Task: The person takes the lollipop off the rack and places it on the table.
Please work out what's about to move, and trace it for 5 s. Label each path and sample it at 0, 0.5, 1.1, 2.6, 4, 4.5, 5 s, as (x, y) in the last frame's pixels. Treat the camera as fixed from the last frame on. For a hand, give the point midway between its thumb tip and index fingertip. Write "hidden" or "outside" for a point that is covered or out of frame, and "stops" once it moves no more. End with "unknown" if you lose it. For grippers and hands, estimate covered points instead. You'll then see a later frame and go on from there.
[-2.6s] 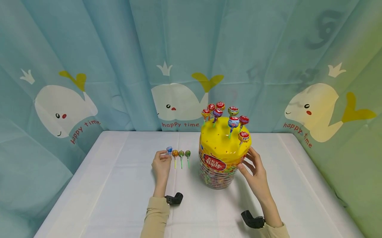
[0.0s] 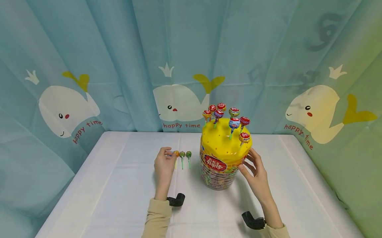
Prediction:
orange lollipop: (245, 138) (245, 138) (245, 138) (245, 138) (245, 137) (244, 136) (224, 144)
left hand: (172, 151) (176, 147) (187, 144) (231, 143) (243, 141) (241, 139) (222, 148)

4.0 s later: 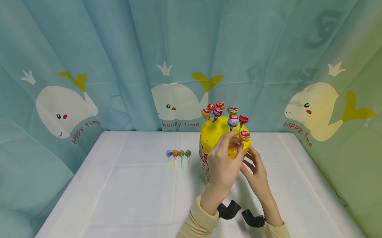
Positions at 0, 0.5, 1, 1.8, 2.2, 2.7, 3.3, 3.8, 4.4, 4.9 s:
orange lollipop: (244, 136) (243, 134) (223, 142) (188, 139) (176, 139) (165, 144) (161, 148) (161, 151) stops
left hand: (242, 139) (240, 138) (221, 146) (188, 143) (176, 144) (164, 148) (160, 152) (159, 155) stops

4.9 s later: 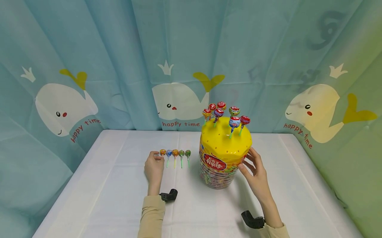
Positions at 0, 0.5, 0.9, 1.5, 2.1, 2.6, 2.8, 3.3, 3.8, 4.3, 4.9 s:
left hand: (160, 155) (160, 155) (163, 153) (175, 148) (185, 145) (194, 142) (197, 140) (207, 134) (222, 130) (230, 128) (233, 127)

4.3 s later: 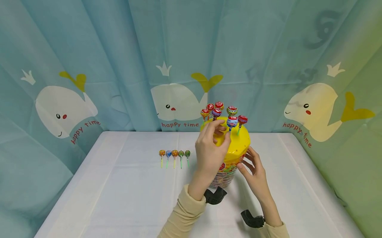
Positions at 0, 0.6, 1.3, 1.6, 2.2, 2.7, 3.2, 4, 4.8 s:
blue lollipop: (232, 122) (232, 122) (232, 120) (226, 123) (209, 129) (191, 134) (178, 139) (160, 144) (155, 151)
left hand: (227, 127) (231, 127) (230, 124) (224, 127) (207, 133) (189, 138) (177, 144) (159, 150) (154, 155)

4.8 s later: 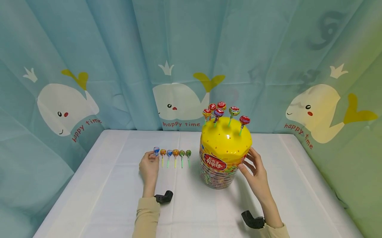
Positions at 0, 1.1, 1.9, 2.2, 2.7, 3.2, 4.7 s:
left hand: (155, 155) (155, 157) (152, 156) (156, 152) (167, 147) (176, 141) (204, 120)

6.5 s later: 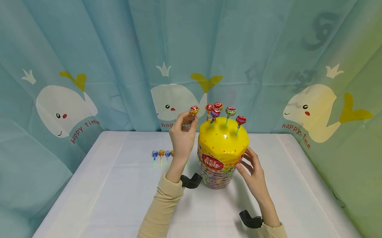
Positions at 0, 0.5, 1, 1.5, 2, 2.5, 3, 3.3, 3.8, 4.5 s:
orange lollipop: (194, 110) (186, 120) (186, 137) (185, 151) (185, 160) (187, 166) (187, 169) stops
left hand: (196, 116) (187, 126) (186, 143) (184, 158) (185, 167) (185, 173) stops

